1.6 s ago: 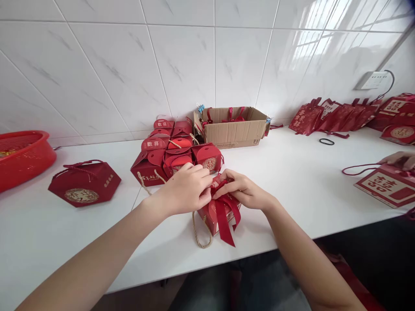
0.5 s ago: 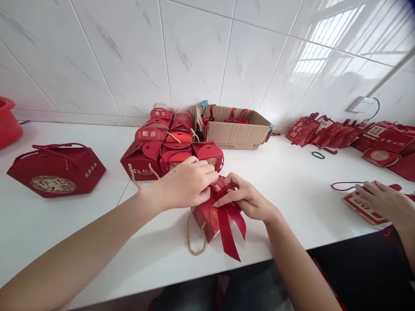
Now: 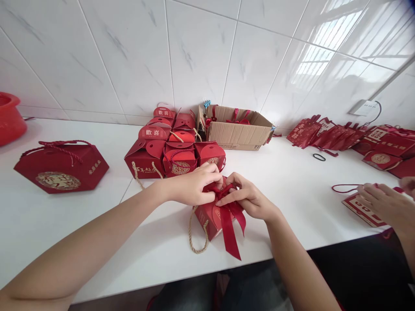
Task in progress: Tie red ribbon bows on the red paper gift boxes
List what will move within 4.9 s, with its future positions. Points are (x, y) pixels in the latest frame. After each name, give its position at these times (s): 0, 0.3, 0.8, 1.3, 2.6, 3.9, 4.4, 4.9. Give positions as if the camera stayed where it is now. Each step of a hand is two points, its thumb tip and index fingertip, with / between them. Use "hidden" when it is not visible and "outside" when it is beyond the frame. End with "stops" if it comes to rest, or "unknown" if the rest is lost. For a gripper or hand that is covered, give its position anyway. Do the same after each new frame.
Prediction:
red gift box with gold rope handle: (214, 216) (214, 216) (216, 213) (216, 213) (216, 214) (222, 215) stops
red ribbon bow: (226, 206) (226, 204) (228, 202) (226, 197) stops
left hand: (212, 196)/(215, 193) (215, 193)/(215, 196) (224, 188)/(212, 189) (224, 187)/(219, 190) (228, 193)/(206, 190) (232, 178)/(215, 190) (232, 181)/(227, 192) (233, 181)/(227, 193)
right hand: (233, 193)/(218, 207) (233, 193)/(218, 207) (232, 191)/(218, 207) (232, 192)/(220, 181) (234, 188)/(225, 186) (238, 186)/(231, 173) (238, 188)/(235, 184) (239, 193)/(235, 190)

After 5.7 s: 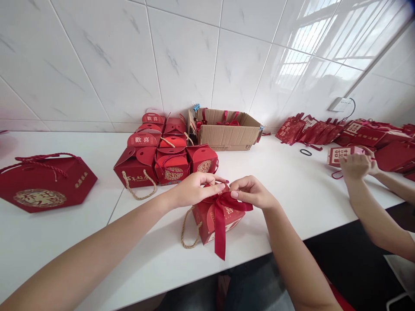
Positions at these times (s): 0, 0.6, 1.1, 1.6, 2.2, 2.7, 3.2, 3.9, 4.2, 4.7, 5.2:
left hand: (228, 187)/(207, 195) (229, 200)/(204, 201) (229, 190)/(207, 202) (228, 197)/(206, 202) (227, 197)/(205, 200) (227, 184)/(213, 196) (227, 189)/(215, 202) (225, 184)/(222, 199) (222, 186)/(219, 198) (224, 181)/(218, 196) (222, 177)/(219, 190)
right hand: (232, 194)/(236, 202) (227, 183)/(242, 195) (226, 182)/(244, 193) (228, 178)/(247, 190) (227, 177)/(246, 189) (231, 176)/(235, 187) (226, 198)/(237, 193) (222, 203)/(227, 201) (222, 203)/(228, 201) (230, 184)/(236, 190) (235, 172)/(232, 187)

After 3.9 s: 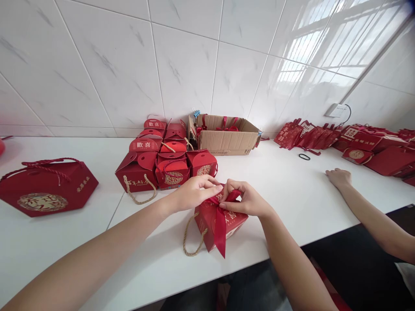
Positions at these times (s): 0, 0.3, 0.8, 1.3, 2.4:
left hand: (224, 189)/(221, 203) (221, 190)/(218, 202) (223, 185)/(217, 200) (221, 181)/(218, 195) (221, 199)/(216, 203)
right hand: (221, 207)/(227, 205) (222, 207)/(227, 205) (228, 188)/(235, 194) (233, 176)/(231, 191) (239, 212)/(252, 228)

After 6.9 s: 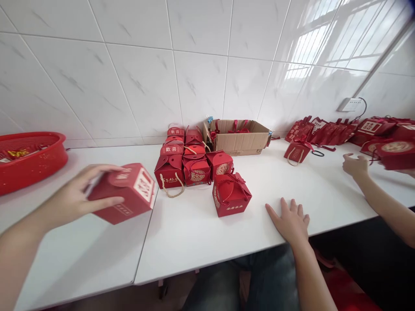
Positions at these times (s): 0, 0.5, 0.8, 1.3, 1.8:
red gift box with red cord handle: (231, 194) (223, 195) (198, 188) (197, 189) (194, 189)
red gift box with round tag: (123, 194) (164, 197) (165, 193) (164, 192) (161, 192)
left hand: (133, 198)/(131, 174) (166, 204)/(146, 171) (170, 202)/(156, 176) (162, 202)/(137, 174) (233, 261)/(254, 251)
right hand: (269, 205)/(283, 200) (227, 210)/(233, 181) (200, 200)/(212, 172) (200, 206)/(219, 173) (233, 154)/(230, 149)

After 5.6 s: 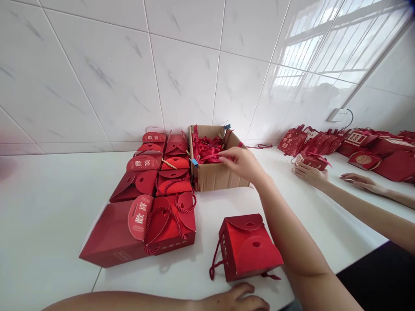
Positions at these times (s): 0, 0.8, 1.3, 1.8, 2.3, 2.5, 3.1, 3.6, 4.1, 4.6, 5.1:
small red gift box with gold emblem: (248, 247) (248, 247) (248, 247) (248, 247) (249, 236) (250, 231) (242, 229) (246, 234) (244, 234) (243, 241) (245, 249)
long red satin ribbon: (213, 157) (241, 230) outside outside outside outside outside (304, 303) outside outside outside
short dark red strip: (271, 276) (271, 276) (271, 276) (271, 276) (265, 256) (263, 251) (259, 238) (293, 191) (263, 181) stops

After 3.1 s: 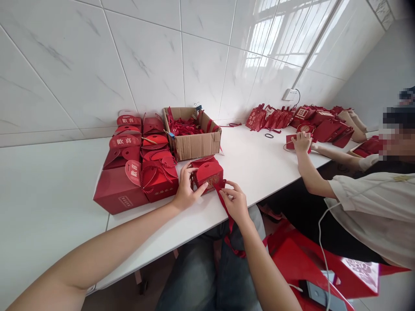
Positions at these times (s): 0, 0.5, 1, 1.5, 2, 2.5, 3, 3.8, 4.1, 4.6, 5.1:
small red gift box with gold emblem: (207, 175) (209, 175) (208, 176) (208, 180) (208, 182) (208, 182) (209, 182) (215, 183) (215, 181) (212, 185) (205, 174)
long red satin ribbon: (230, 223) (244, 205) (240, 209) (232, 215) (231, 217) (231, 217) (233, 218) (235, 215) (233, 211) (231, 204) (224, 189)
short dark red strip: (222, 183) (243, 150) (226, 148) stops
left hand: (206, 183)/(198, 170) (208, 187)/(200, 172) (213, 192)/(197, 168) (215, 197)/(199, 170) (217, 201)/(201, 172) (216, 202)/(201, 173) (213, 192)/(206, 179) (215, 185)/(212, 180) (216, 187)/(216, 180) (222, 163)/(219, 172) (200, 132)/(199, 143)
right hand: (222, 191)/(217, 191) (243, 169)/(240, 169) (236, 178)/(235, 186) (221, 171)/(227, 182) (218, 175)/(223, 178) (218, 181)/(214, 179) (219, 180)/(215, 177) (225, 179)/(219, 176) (225, 174)/(225, 168) (222, 171)/(220, 166) (208, 156)/(206, 159)

